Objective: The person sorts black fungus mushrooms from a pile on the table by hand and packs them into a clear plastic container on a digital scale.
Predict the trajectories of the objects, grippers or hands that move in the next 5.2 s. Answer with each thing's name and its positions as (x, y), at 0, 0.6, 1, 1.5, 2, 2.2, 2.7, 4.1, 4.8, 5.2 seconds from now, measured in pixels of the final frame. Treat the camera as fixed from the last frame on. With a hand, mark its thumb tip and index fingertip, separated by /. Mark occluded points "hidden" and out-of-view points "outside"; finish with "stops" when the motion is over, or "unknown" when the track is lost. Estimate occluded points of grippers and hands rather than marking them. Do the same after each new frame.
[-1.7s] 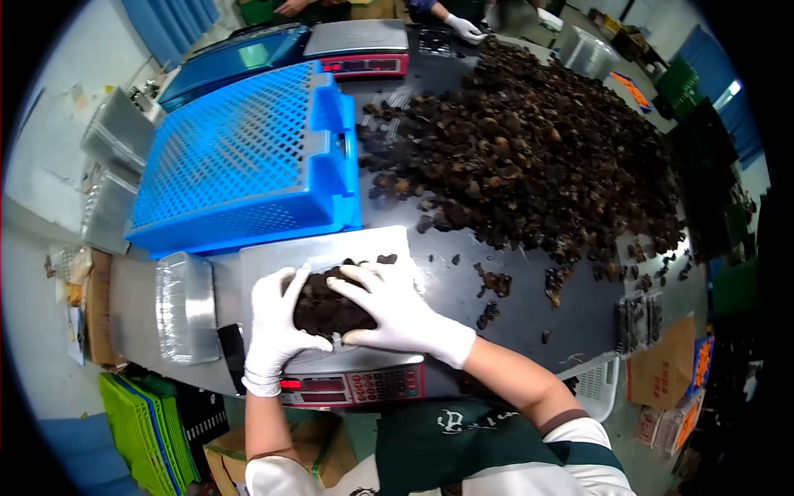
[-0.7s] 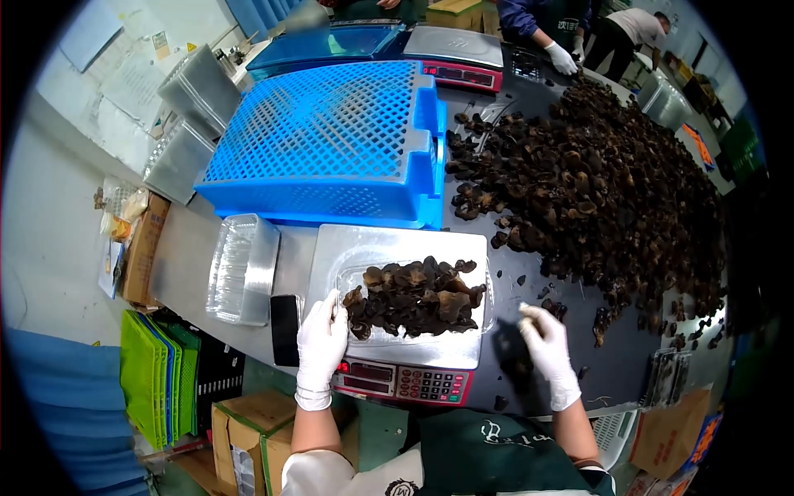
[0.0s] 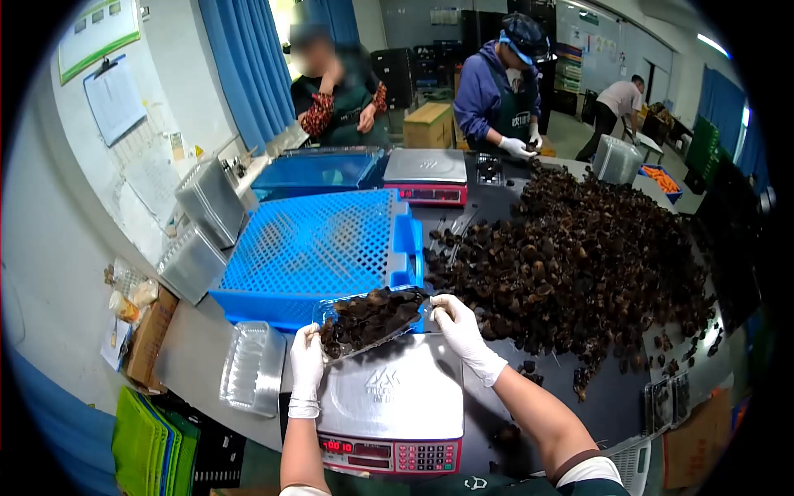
clear plastic container of black fungus: (372, 321) (327, 276) (402, 189) stops
clear plastic container: (253, 367) (253, 367) (253, 367) (254, 360) (277, 355) (382, 387) (389, 389) stops
small bunch of black fungus pieces: (530, 371) (530, 371) (530, 371) (530, 371) (537, 374) (547, 387) (570, 416) (529, 435) (377, 385) (399, 378)
left hand: (316, 335)/(316, 326) (290, 308)/(287, 305) (287, 293)/(276, 280) (256, 366)/(255, 370) (269, 369)/(267, 367) (366, 422)/(371, 413) (516, 441)/(526, 426) (531, 423)/(544, 419) (392, 385)/(391, 374) (483, 433)/(492, 421)
right hand: (436, 310)/(429, 300) (427, 332)/(423, 321) (461, 351)/(455, 346) (570, 375)/(565, 371) (535, 378)/(540, 365) (510, 380)/(521, 359) (577, 402)/(565, 400) (546, 431)/(549, 415) (545, 428)/(543, 419) (529, 421)/(522, 417)

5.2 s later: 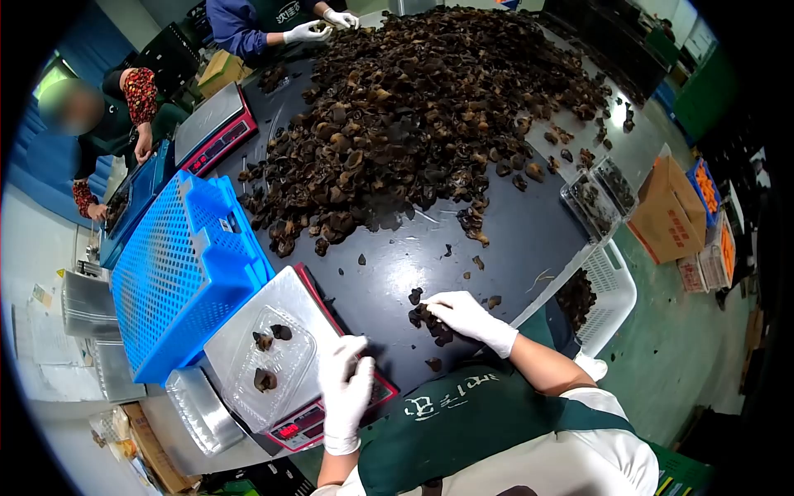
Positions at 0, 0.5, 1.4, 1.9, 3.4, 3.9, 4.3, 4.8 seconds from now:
large black fungus piece: (429, 320) (421, 333) (434, 322) (420, 347) (416, 363) (428, 366) (265, 372) (244, 365)
black fungus scraps: hidden hidden (419, 310) (419, 310) (419, 310) (419, 310) (453, 315) (489, 318)
left hand: (367, 362)/(364, 346) (418, 345)/(408, 320) (425, 355)/(400, 318) (421, 353)/(416, 330) (417, 370)/(421, 353) (409, 372)/(414, 355) (277, 375)/(256, 358) (429, 376)/(403, 336)
right hand: (429, 307)/(422, 304) (429, 322)/(419, 326) (441, 314)/(432, 315) (435, 339)/(432, 336) (468, 320)/(472, 324) (434, 356)/(440, 356) (401, 313)/(408, 309) (356, 289)/(358, 278)

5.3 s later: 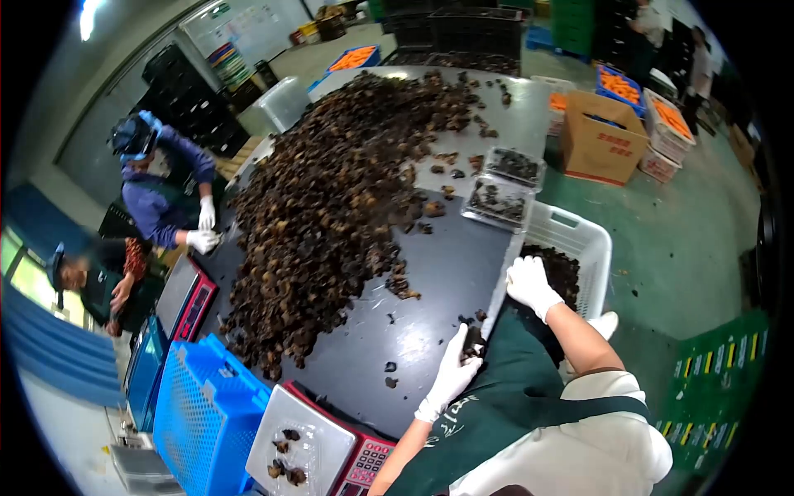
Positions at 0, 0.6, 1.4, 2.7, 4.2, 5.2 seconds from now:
left hand: (479, 358)/(464, 326) (431, 366)/(404, 349) (503, 348)/(514, 322) (379, 315)/(353, 299) (311, 368)/(301, 351) (274, 327)/(274, 325)
right hand: (509, 277)/(514, 277) (462, 331)/(468, 331) (615, 302)/(614, 308) (392, 272)/(395, 269) (400, 261)/(400, 248) (346, 225)/(349, 216)

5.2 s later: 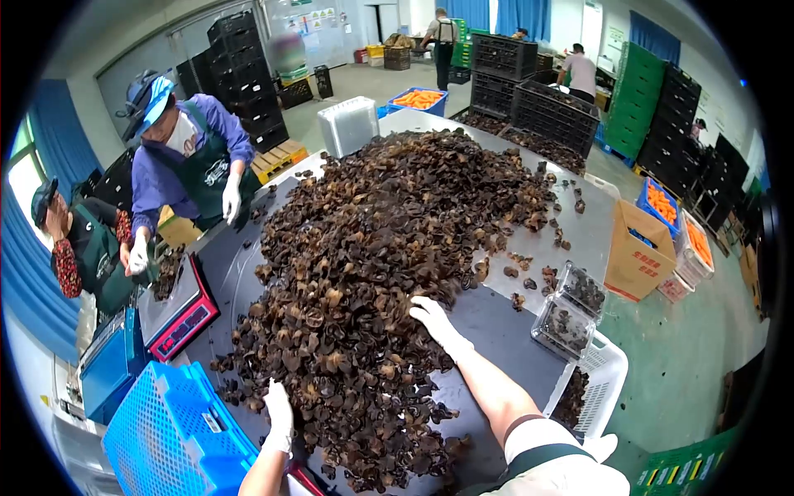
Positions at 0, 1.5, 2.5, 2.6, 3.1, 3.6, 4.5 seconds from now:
left hand: (278, 384)/(276, 379) outside outside outside outside/(423, 492) outside/(440, 495) outside/(411, 478)
right hand: (408, 311)/(410, 299) (493, 424)/(495, 412) (491, 422)/(490, 415) (490, 425)/(489, 419) (475, 448)/(482, 423) (473, 450)/(477, 429) (454, 454)/(452, 452)

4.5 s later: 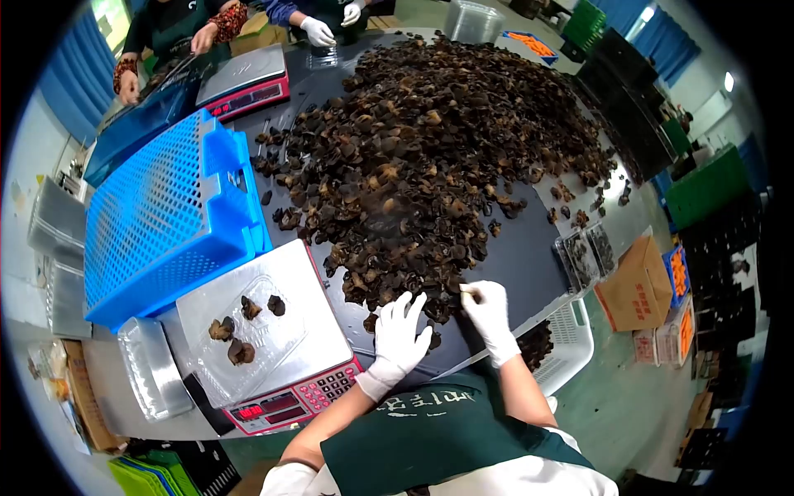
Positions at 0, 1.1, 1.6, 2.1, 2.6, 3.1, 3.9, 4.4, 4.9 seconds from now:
left hand: (428, 331)/(421, 295) (422, 373)/(419, 347) (419, 384)/(420, 360) (415, 382)/(419, 359) (405, 329)/(404, 303) (398, 325)/(390, 290) (412, 392)/(423, 374) (434, 389)/(445, 381) (462, 405)/(469, 396)
right hand: (467, 293)/(466, 290) (529, 302)/(532, 304) (431, 299)/(434, 298) (504, 305)/(509, 306) (464, 312)/(475, 288) (427, 302)/(434, 276) (457, 343)/(469, 316) (462, 339)/(467, 320) (464, 338)/(469, 327)

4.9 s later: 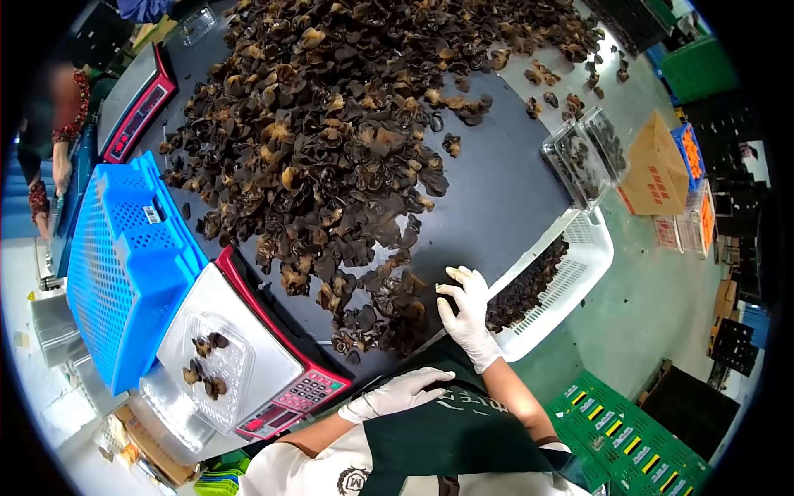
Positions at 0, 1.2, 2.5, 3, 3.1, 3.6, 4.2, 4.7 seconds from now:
handful of black fungus: (385, 312) (385, 312) (385, 312) (374, 316) (382, 311) (362, 315) (244, 379) (212, 385)
left hand: (442, 393)/(453, 376) (376, 409)/(375, 385) (348, 297)/(335, 273) (369, 357)/(331, 321) (380, 363)/(339, 316) (355, 339)/(345, 298) (245, 410)/(215, 376) (215, 424)/(190, 395)
right hand: (439, 302)/(441, 289) (469, 319)/(478, 290) (466, 283)/(463, 269) (421, 343)/(403, 308) (429, 341)/(409, 294) (377, 333)/(349, 309) (249, 392)/(215, 392) (218, 396)/(177, 378)

